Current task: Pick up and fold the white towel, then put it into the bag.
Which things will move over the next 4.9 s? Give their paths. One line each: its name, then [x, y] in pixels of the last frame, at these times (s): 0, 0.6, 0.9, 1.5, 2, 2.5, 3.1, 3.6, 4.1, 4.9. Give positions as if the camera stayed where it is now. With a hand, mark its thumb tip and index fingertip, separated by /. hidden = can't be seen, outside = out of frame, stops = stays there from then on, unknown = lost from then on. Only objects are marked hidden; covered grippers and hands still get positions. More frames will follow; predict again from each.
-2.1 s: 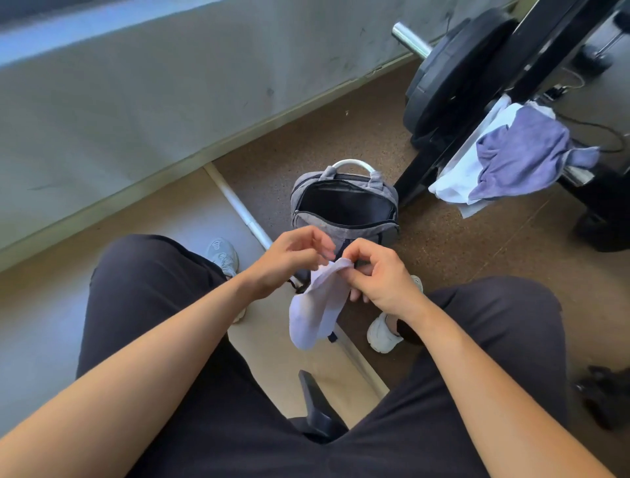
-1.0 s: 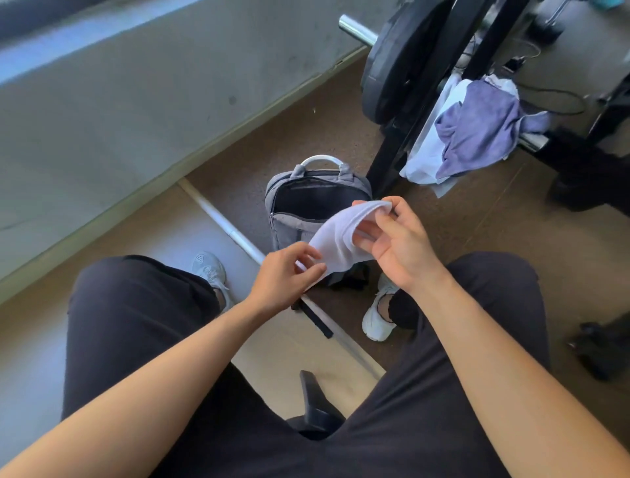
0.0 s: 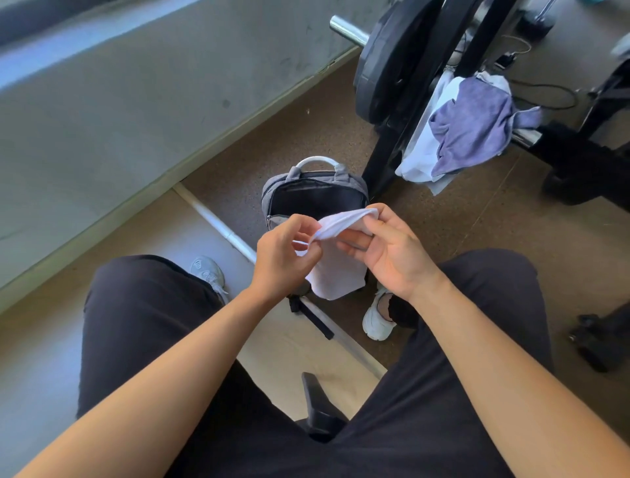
white towel: [335, 256] [348, 245] [337, 227] [345, 239] [347, 233] [293, 246] [295, 253] [300, 257] [310, 267] [300, 284]
left hand: [314, 243]/[319, 231] [308, 255]/[322, 256] [342, 257]/[327, 253] [316, 263]/[316, 266] [272, 241]/[274, 242] [205, 211]/[209, 208] [214, 227]/[224, 215] [224, 227]/[230, 231] [271, 240]/[264, 260] [310, 263]/[319, 272]
right hand: [361, 218]/[355, 214] [381, 206]/[384, 203] [368, 214]/[371, 213] [380, 203]/[390, 204] [428, 186]/[429, 186] [375, 234]/[369, 222] [372, 226]/[372, 223] [379, 229]/[384, 237] [345, 234]/[350, 242] [305, 269]/[313, 255]

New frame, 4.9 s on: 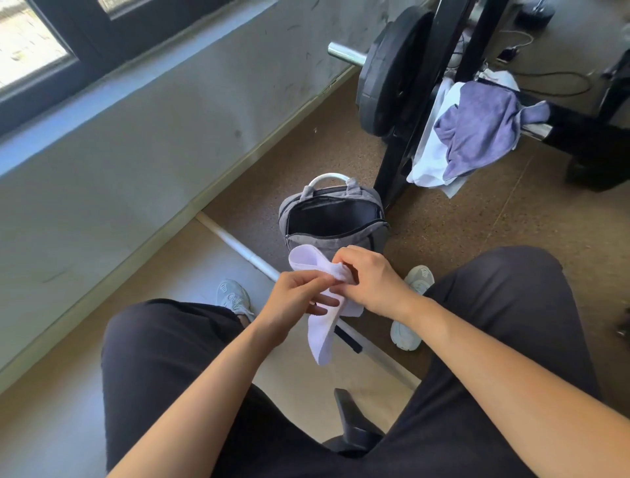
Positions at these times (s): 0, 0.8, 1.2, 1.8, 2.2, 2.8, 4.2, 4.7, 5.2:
white towel: [323, 300] [344, 281] [323, 277] [317, 281] [330, 281] [328, 274] [316, 259] stops
left hand: [331, 278]/[340, 287] [325, 275]/[325, 257] [306, 250]/[312, 246] [266, 231]/[301, 246] [307, 254]/[315, 259] [295, 244]/[303, 254] unknown
right hand: [326, 284]/[333, 271] [366, 258]/[362, 251] [348, 257]/[340, 247] [340, 258]/[325, 260] [345, 258]/[338, 249] [355, 229]/[351, 238] [329, 271]/[335, 251] [309, 272]/[312, 243] [305, 290]/[297, 268]

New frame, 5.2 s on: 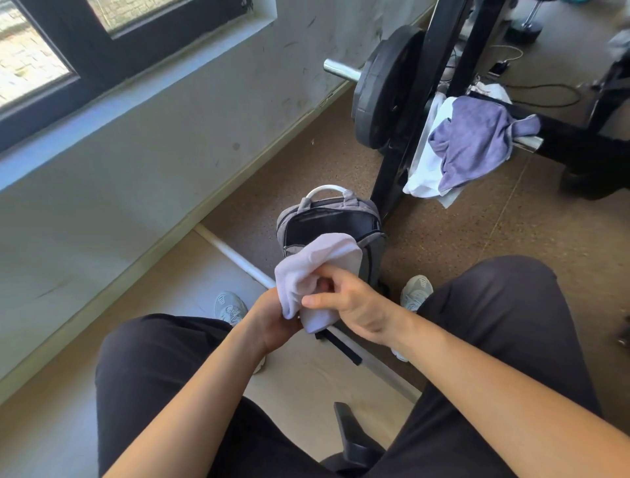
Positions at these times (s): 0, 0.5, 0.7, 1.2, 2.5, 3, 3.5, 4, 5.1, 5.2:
white towel: [311, 270] [311, 267] [301, 261] [286, 248] [319, 277] [327, 288] [325, 269] [321, 212] [330, 269] [328, 271]
left hand: [321, 279]/[330, 289] [298, 271]/[305, 273] [298, 274]/[300, 267] [255, 246]/[286, 252] [288, 283]/[298, 275] [314, 299]/[313, 276] [324, 273]/[313, 245] [305, 249]/[303, 222] [323, 281]/[319, 225] [322, 280]/[318, 224]
right hand: [302, 303]/[295, 281] [296, 304]/[314, 276] [322, 283]/[329, 280] [349, 250]/[349, 247] [350, 265]/[334, 257] [363, 280]/[349, 290] [348, 284]/[311, 263] [345, 224]/[322, 211] [357, 276]/[335, 271] [352, 279]/[330, 271]

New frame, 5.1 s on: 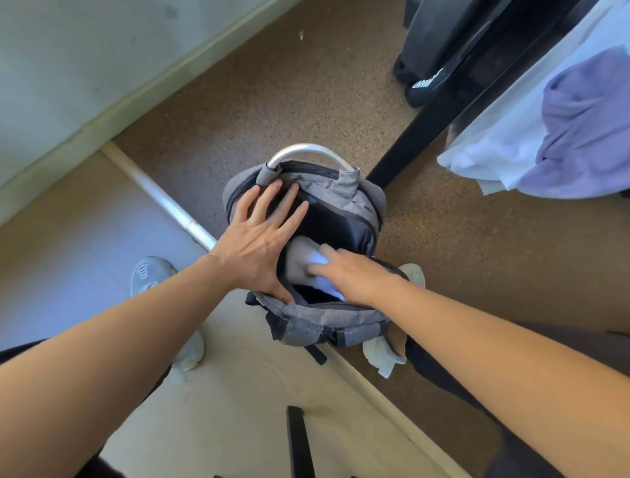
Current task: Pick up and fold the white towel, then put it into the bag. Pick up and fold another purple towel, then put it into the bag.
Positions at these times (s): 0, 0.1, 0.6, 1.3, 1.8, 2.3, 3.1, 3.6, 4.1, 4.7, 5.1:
white towel: [307, 264] [302, 263] [315, 260] [349, 255] [349, 255] [349, 255] hidden hidden hidden hidden hidden
purple towel: [586, 130] [586, 130] [586, 130] [586, 130] [608, 115] outside [498, 271] [346, 372] [263, 395] [250, 339] [304, 350]
left hand: [296, 304]/[300, 201] [295, 302]/[298, 199] [296, 291]/[301, 194] [352, 252]/[354, 247] [587, 124]/[593, 78] [616, 93]/outside [527, 313]/[531, 328] [236, 402]/[269, 412] [100, 383]/[108, 429] outside [142, 349]/[156, 385]
right hand: [344, 283]/[314, 269] [335, 282]/[305, 265] [340, 272]/[323, 272] [550, 176]/[560, 176] outside outside outside [532, 430]/outside [353, 476]/[362, 445] [474, 371]/[495, 394] [426, 366]/[420, 367]

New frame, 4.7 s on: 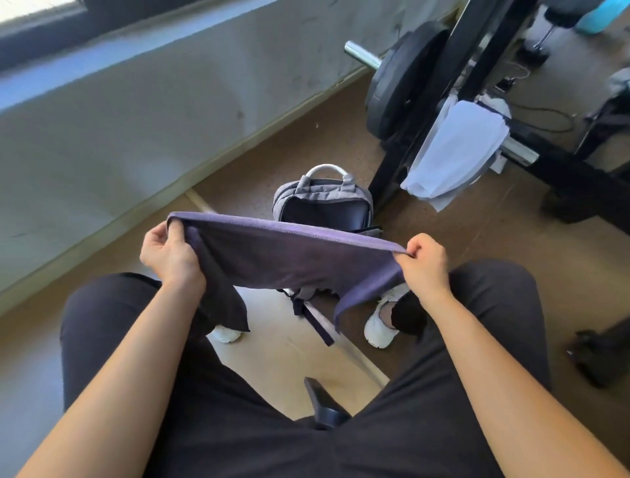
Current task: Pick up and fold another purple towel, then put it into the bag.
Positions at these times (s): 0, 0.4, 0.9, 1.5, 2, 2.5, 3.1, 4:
purple towel: [290, 256] [319, 273] [322, 292] [316, 299] [311, 306] [308, 317] [337, 279] [315, 254]
left hand: [174, 216]/[177, 221] [249, 237]/[253, 254] [319, 279]/[324, 268] [319, 270]/[323, 265] [323, 272]/[323, 259] [328, 279]/[318, 262] [315, 302]/[312, 294] [247, 228]/[241, 228]
right hand: [400, 255]/[406, 258] [376, 253]/[377, 262] [337, 272]/[329, 247] [329, 289]/[330, 271] [328, 280]/[335, 276] [323, 285]/[318, 274] [362, 244]/[360, 241] [404, 234]/[402, 228]

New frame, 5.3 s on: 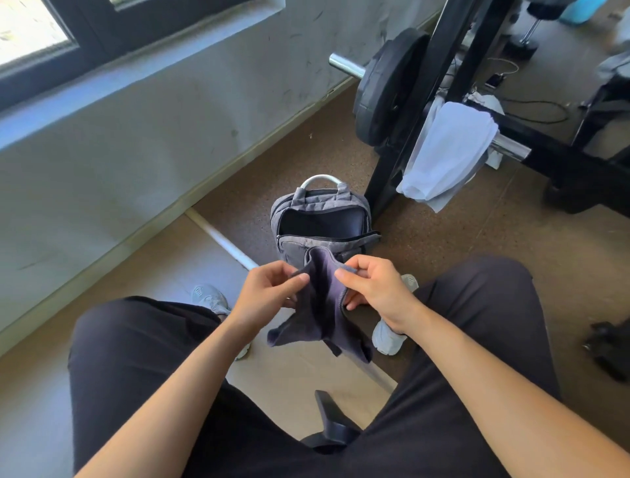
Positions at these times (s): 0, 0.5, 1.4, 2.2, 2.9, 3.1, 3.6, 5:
purple towel: [321, 304] [317, 295] [338, 293] [338, 277] [347, 282] [351, 280] [365, 275] [333, 286]
left hand: [303, 278]/[298, 286] [333, 300]/[323, 284] [319, 306]/[323, 296] [325, 295]/[325, 270] [294, 312]/[306, 309] [293, 326]/[306, 317] [299, 322]/[316, 308] [297, 291]/[309, 291]
right hand: [337, 273]/[340, 280] [331, 290]/[324, 284] [361, 279]/[354, 270] [347, 274]/[352, 268] [378, 251]/[382, 245] [391, 245]/[394, 238] [417, 219]/[423, 219] [369, 256]/[380, 261]

